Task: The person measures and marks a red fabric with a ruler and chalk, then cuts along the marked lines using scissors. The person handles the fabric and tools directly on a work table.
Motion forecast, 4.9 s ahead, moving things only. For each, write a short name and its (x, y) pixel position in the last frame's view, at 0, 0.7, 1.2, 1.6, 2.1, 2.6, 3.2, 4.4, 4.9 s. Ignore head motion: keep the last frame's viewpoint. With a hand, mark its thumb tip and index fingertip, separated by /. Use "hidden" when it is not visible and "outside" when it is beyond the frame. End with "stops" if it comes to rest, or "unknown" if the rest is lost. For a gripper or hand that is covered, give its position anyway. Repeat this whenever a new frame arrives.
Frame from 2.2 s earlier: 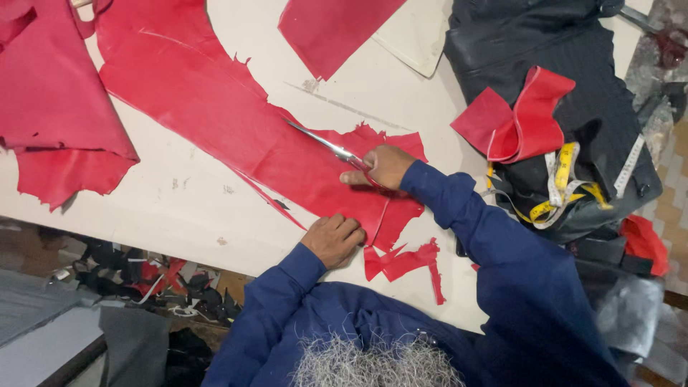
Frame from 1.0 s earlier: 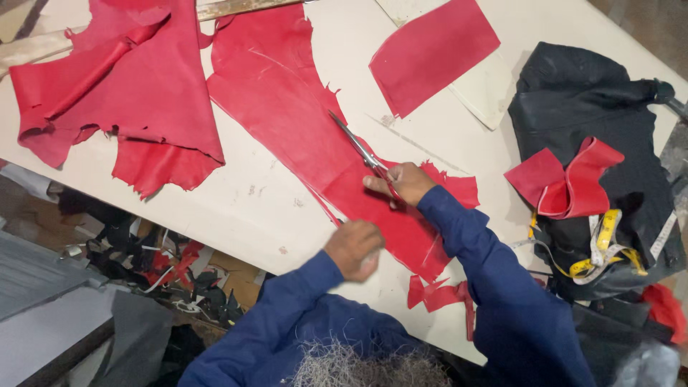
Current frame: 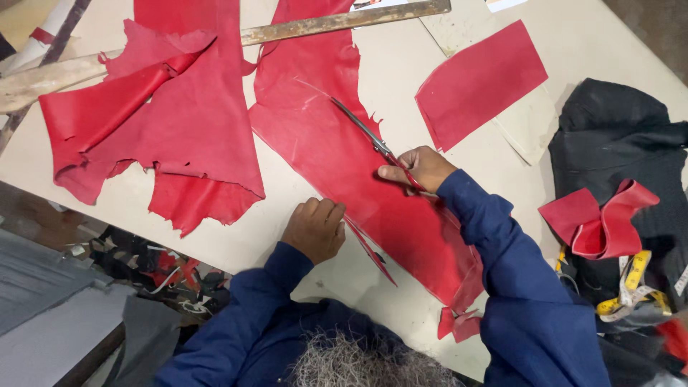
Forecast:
red-handled scissors: (384, 149) (370, 123) (353, 115) (401, 130) (477, 149) stops
long red fabric sheet with ragged edge: (349, 161) (351, 160) (349, 164) (347, 143) (353, 128) (442, 132) stops
cut red fabric panel: (480, 84) (480, 84) (480, 84) (480, 84) (469, 58) (492, 175) (373, 185) (390, 190) (420, 218)
left hand: (342, 226)/(343, 207) (340, 227)/(343, 211) (343, 231)/(345, 215) (320, 181)/(323, 164) (374, 195)/(374, 191) (366, 193)/(359, 172) (310, 74)/(305, 67) (369, 160)/(359, 133) (416, 204)/(393, 174)
right hand: (382, 173)/(403, 186) (379, 152)/(401, 158) (364, 147)/(394, 143) (403, 168)/(417, 162) (449, 102)/(454, 98) (654, 209)/(645, 207) (463, 267)/(454, 272) (476, 259)/(459, 266) (475, 257)/(461, 263)

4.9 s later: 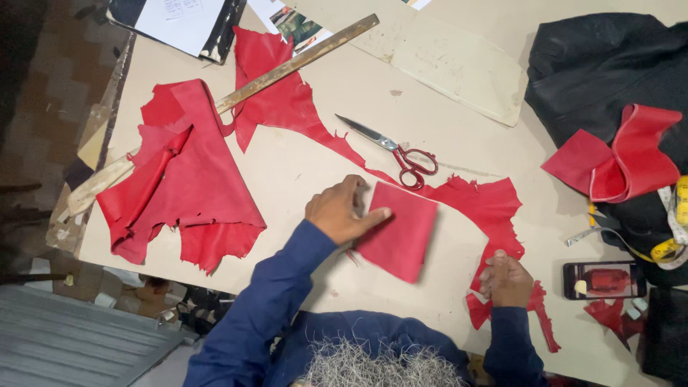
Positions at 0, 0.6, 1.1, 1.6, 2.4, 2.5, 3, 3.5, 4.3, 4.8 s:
long red fabric sheet with ragged edge: (349, 154) (349, 154) (349, 154) (358, 148) (320, 156) (322, 199) (471, 242) (401, 240) hidden hidden
cut red fabric panel: (398, 230) (493, 95) outside outside outside outside outside outside outside hidden
large crumpled red fabric piece: (181, 177) (181, 177) (181, 177) (181, 177) (181, 177) (181, 177) (181, 177) (144, 135) (570, 63) (602, 67)
left hand: (380, 217)/(355, 195) (466, 95)/(456, 50) (323, 204)/(313, 180) (297, 216)/(281, 193) (289, 231)/(278, 212) (292, 226)/(281, 207) (238, 203)/(226, 174) (261, 151)/(249, 149) (415, 186)/(448, 136) (343, 234)/(355, 215)
right hand: (499, 254)/(488, 265) (497, 250)/(487, 259) (491, 237)/(486, 243) (420, 171)/(422, 163) (326, 163)/(332, 155) (339, 192)/(341, 189) (465, 221)/(498, 202) (405, 220)/(431, 203) (641, 53)/outside (478, 218)/(502, 196)

